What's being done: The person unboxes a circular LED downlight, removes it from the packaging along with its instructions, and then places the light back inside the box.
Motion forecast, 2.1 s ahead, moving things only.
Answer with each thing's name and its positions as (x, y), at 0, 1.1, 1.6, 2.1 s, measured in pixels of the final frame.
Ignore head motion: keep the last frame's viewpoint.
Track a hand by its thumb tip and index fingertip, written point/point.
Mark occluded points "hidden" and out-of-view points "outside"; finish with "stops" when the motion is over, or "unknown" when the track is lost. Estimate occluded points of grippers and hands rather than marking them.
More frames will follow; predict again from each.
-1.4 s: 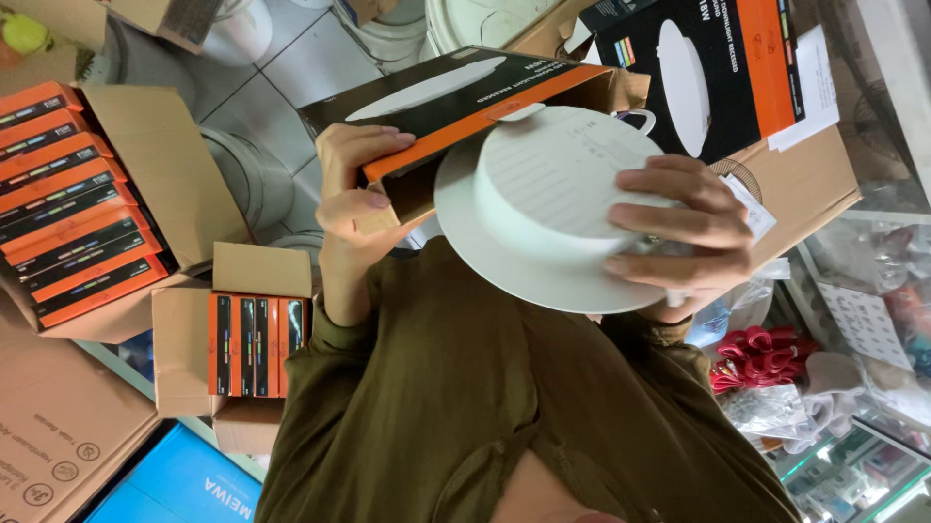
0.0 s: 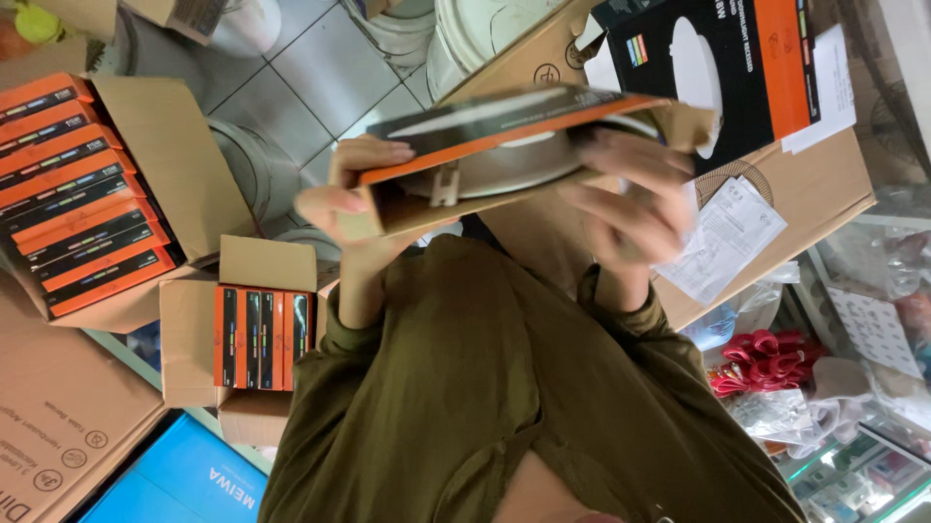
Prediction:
black and orange downlight box: (502, 148) (502, 183) (515, 187) (504, 187)
left hand: (459, 219)/(364, 193) (403, 238)/(412, 165) (409, 192)/(405, 160) (387, 185)/(379, 154)
right hand: (579, 183)/(579, 186) (613, 164)/(616, 153) (661, 149)/(681, 94) (694, 149)/(694, 110)

